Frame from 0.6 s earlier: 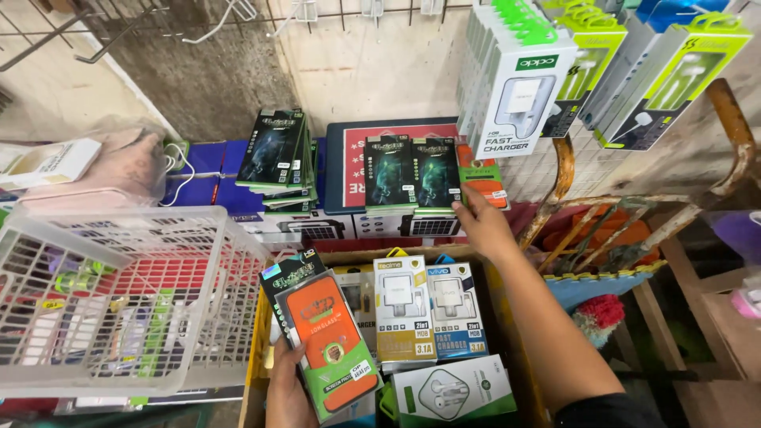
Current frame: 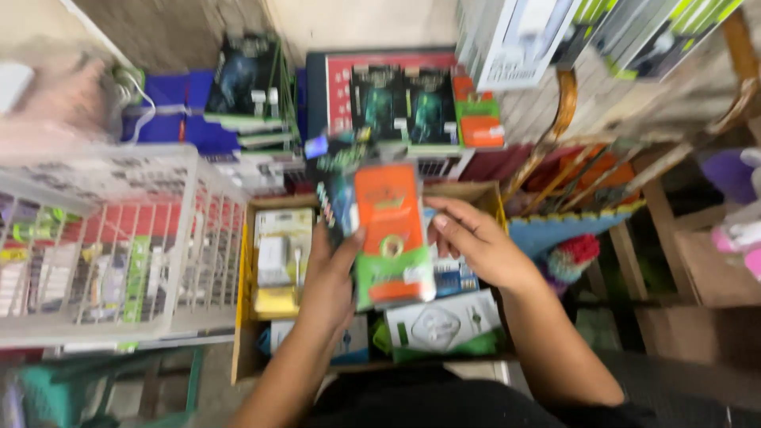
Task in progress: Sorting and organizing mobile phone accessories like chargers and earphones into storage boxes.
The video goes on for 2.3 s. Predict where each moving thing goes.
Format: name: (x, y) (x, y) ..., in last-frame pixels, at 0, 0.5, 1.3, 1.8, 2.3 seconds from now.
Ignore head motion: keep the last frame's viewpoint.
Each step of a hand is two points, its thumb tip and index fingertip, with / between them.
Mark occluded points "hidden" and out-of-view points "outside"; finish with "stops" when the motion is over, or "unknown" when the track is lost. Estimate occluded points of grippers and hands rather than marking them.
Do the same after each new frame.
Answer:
orange and green screen protector pack: (391, 232) (399, 214) (469, 163) (491, 114) (474, 109)
bunch of black screen protector packs: (339, 196) (340, 180) (346, 214) (366, 231) (362, 228)
left hand: (360, 232)/(352, 207) (369, 221)/(361, 204) (337, 239)/(337, 212) (359, 257)/(351, 227) (360, 250)/(346, 227)
right hand: (443, 219)/(427, 202) (464, 251)/(442, 239) (501, 213)/(492, 185) (517, 145)/(513, 130) (498, 135)/(496, 124)

